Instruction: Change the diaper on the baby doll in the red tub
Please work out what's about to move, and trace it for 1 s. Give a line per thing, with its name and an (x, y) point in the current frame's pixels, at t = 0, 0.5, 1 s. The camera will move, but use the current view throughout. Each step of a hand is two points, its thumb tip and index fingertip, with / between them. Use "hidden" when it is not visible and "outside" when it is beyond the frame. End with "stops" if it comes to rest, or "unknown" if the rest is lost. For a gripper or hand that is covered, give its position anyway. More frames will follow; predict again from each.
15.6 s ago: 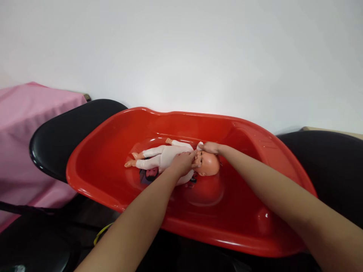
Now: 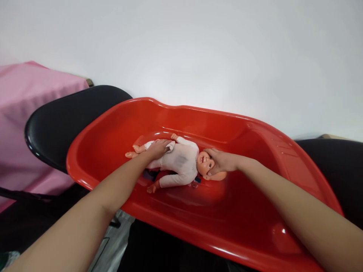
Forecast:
small white washcloth: hidden (158, 137) (191, 151)

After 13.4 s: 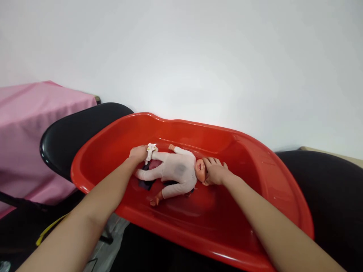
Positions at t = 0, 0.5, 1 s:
small white washcloth: (151, 150) (184, 159) (163, 157)
left hand: (152, 155)/(150, 153) (187, 182)/(193, 170) (164, 160)/(164, 152)

